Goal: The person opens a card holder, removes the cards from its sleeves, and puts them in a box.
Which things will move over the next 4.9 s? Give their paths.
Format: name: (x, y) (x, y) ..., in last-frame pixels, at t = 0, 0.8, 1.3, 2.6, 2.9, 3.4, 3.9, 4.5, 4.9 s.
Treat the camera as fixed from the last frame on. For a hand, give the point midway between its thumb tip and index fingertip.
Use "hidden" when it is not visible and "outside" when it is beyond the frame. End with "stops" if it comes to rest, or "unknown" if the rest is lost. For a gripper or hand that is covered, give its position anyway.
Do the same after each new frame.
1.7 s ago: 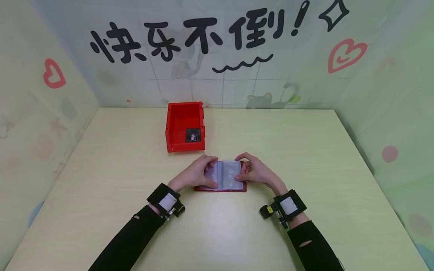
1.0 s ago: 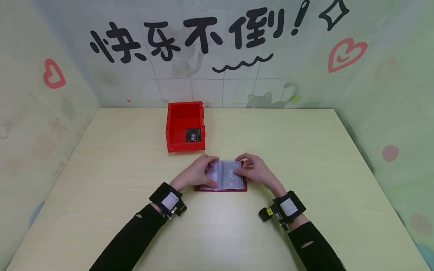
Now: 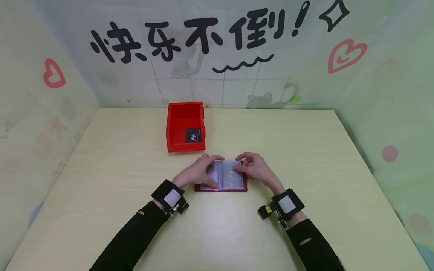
left hand: (219, 171) (219, 170) (213, 169) (208, 161) (206, 162) (205, 161) (218, 165) (221, 169) (220, 169)
right hand: (231, 163) (232, 165) (229, 166) (219, 169) (219, 169) (228, 168) stops

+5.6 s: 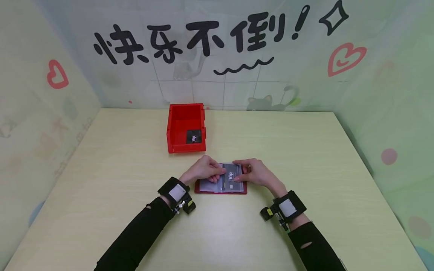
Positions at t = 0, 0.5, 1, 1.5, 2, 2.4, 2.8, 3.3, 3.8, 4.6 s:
black VIP card: (232, 178) (231, 178) (227, 178) (224, 177) (218, 176) (210, 172) (202, 160) (194, 147) (191, 135) (194, 134)
left hand: (222, 172) (221, 172) (220, 172) (218, 172) (214, 171) (206, 165) (198, 154) (189, 140) (184, 130) (191, 130)

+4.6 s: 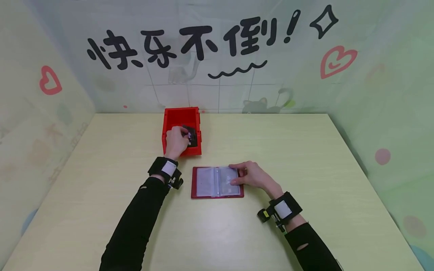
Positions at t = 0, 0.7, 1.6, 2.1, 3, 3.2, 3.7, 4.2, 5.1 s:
left hand: (187, 133) (188, 140) (189, 145) (203, 157) (214, 176) (215, 175) (215, 175) (214, 173) (205, 173)
right hand: (226, 174) (227, 173) (226, 173) (226, 173) (224, 171) (225, 169) (228, 168) (226, 173) (217, 171)

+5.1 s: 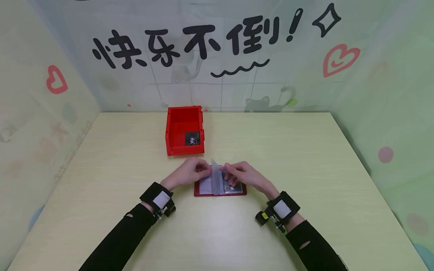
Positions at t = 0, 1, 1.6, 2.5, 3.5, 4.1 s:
left hand: (208, 171) (206, 170) (207, 165) (219, 168) (219, 168) (221, 174)
right hand: (220, 169) (223, 175) (231, 172) stops

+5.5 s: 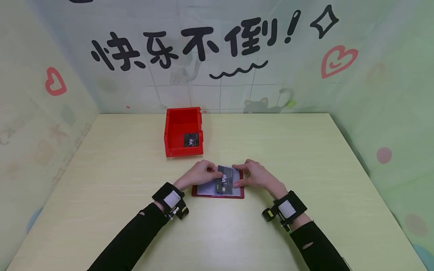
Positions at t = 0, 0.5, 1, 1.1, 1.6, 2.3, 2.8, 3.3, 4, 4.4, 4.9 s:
black VIP card: (225, 180) (223, 180) (217, 178) (214, 177) (207, 174) (193, 153) (190, 142) (189, 134) (191, 135) (192, 137) (194, 139)
left hand: (217, 175) (218, 175) (214, 172) (212, 171) (205, 167) (189, 148) (186, 138) (183, 130) (184, 131) (187, 135) (190, 138)

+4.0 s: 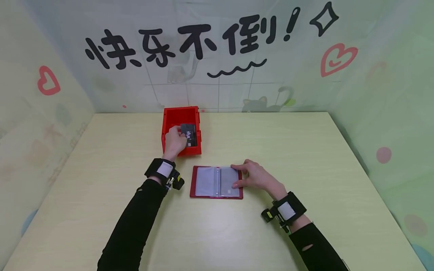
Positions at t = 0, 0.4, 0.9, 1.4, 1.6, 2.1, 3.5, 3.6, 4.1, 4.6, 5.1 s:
left hand: (182, 131) (185, 135) (188, 138) (192, 135) (198, 149) (211, 181) (209, 178) (208, 178) (205, 167) (203, 175) (204, 175)
right hand: (229, 175) (229, 175) (229, 176) (228, 176) (228, 176) (228, 176) (226, 170) (225, 169) (216, 173) (216, 177) (228, 173)

